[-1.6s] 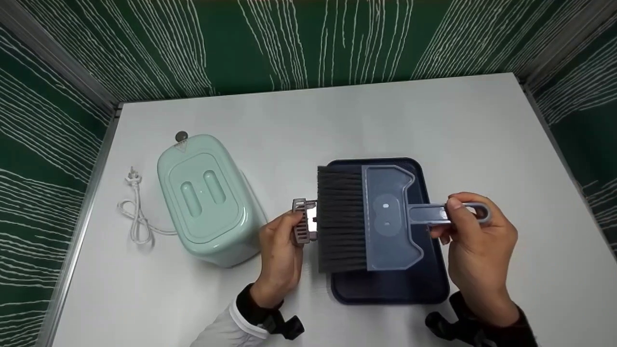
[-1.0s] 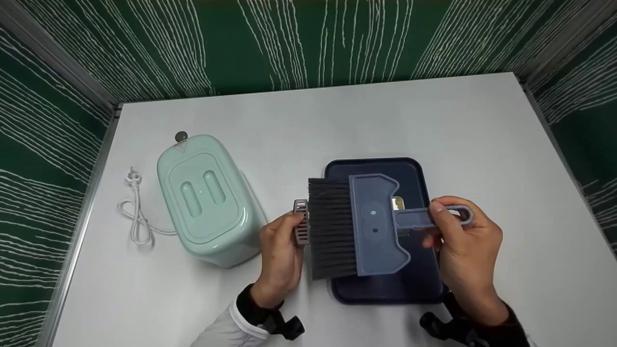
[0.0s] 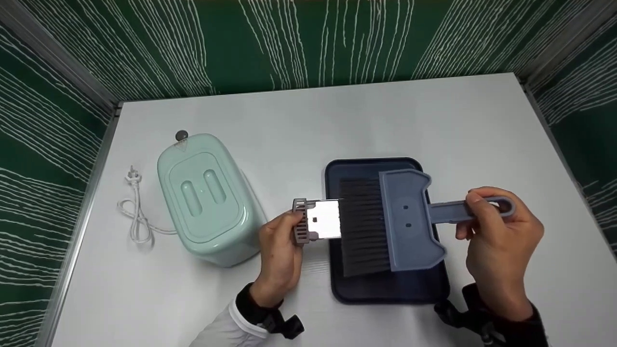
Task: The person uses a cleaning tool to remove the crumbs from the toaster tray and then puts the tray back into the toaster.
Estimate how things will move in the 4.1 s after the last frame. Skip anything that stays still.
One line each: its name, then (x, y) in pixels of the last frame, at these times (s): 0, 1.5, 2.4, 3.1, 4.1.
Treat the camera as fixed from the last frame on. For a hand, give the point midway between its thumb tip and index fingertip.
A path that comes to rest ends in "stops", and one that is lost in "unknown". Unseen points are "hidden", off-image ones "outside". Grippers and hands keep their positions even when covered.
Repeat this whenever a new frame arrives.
metal toaster crumb tray with grey handle: (324, 220) (344, 216) (345, 212) (342, 213) (315, 220)
blue-grey hand brush with black bristles: (408, 219) (465, 215) (475, 222) (463, 213) (390, 222)
right hand: (482, 193) (552, 184) (566, 186) (557, 187) (464, 199)

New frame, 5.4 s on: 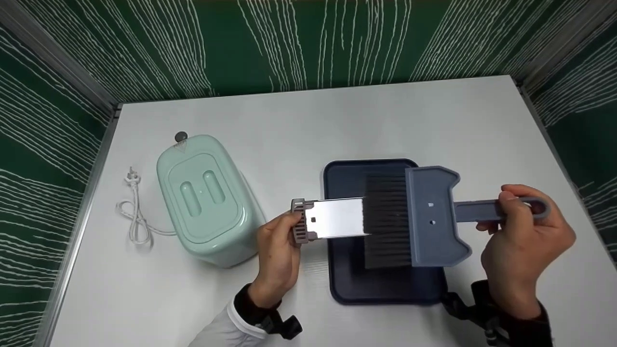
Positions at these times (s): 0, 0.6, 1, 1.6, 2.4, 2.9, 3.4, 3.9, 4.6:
metal toaster crumb tray with grey handle: (335, 219) (342, 215) (344, 214) (345, 214) (322, 218) (310, 220) (316, 220) (325, 219) (337, 218)
blue-grey hand brush with black bristles: (433, 215) (459, 211) (471, 213) (486, 210) (414, 209) (385, 221) (394, 220) (415, 217) (441, 215)
right hand: (517, 190) (548, 184) (565, 185) (591, 186) (494, 189) (458, 199) (467, 198) (491, 193) (524, 187)

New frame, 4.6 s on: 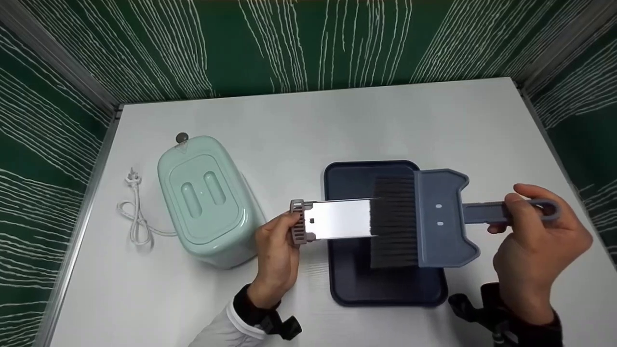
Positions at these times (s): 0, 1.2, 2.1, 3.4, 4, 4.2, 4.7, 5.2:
metal toaster crumb tray with grey handle: (337, 220) (346, 217) (323, 220) (320, 221) (330, 221) (335, 220) (342, 219) (342, 218)
blue-grey hand brush with black bristles: (442, 217) (475, 220) (416, 215) (402, 221) (426, 219) (437, 218) (459, 218) (461, 222)
right hand: (525, 189) (571, 188) (500, 196) (478, 198) (507, 192) (520, 190) (546, 186) (548, 187)

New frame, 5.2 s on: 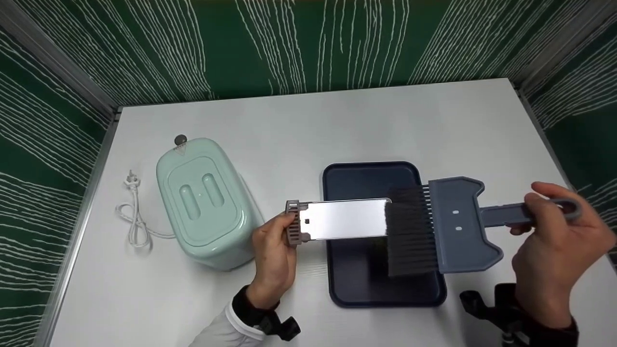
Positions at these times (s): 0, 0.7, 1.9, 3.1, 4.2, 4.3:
metal toaster crumb tray with grey handle: (340, 220) (341, 217) (340, 215) (307, 222) (324, 220) (326, 220)
blue-grey hand brush with black bristles: (459, 223) (465, 235) (472, 215) (379, 224) (410, 220) (415, 219)
right hand: (545, 187) (549, 189) (566, 189) (449, 199) (484, 192) (488, 190)

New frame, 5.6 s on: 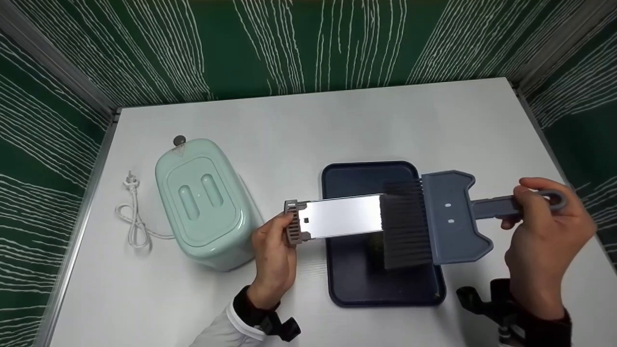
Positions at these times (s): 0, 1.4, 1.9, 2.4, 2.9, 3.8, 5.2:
blue-grey hand brush with black bristles: (450, 216) (455, 230) (463, 236) (458, 229) (445, 213) (452, 198) (495, 196)
left hand: (311, 211) (308, 210) (307, 208) (309, 210) (307, 211) (305, 218) (304, 222)
right hand: (532, 182) (538, 186) (547, 187) (541, 186) (531, 187) (527, 217) (521, 223)

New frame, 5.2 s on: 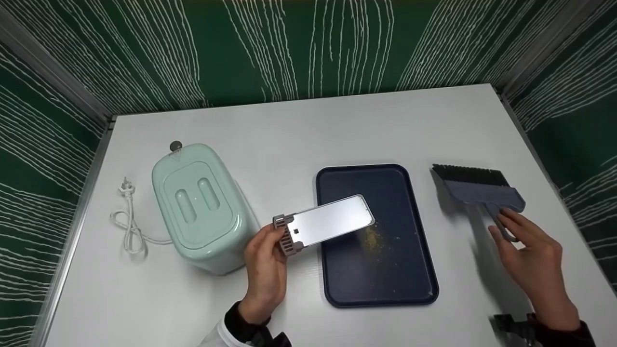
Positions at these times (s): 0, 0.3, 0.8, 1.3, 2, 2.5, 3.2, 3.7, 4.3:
metal toaster crumb tray with grey handle: (327, 221) (327, 221) (327, 221) (330, 223) (342, 221) (347, 215) (354, 218) (344, 224) (328, 239)
blue-grey hand brush with black bristles: (482, 195) (478, 200) (475, 208) stops
left hand: (299, 224) (298, 224) (300, 224) (301, 227) (321, 241) (337, 248) (356, 264) (342, 269) (235, 260)
right hand: (507, 221) (508, 227) (497, 246) (496, 246) (448, 231) (398, 249) (373, 260) (370, 263) (359, 273)

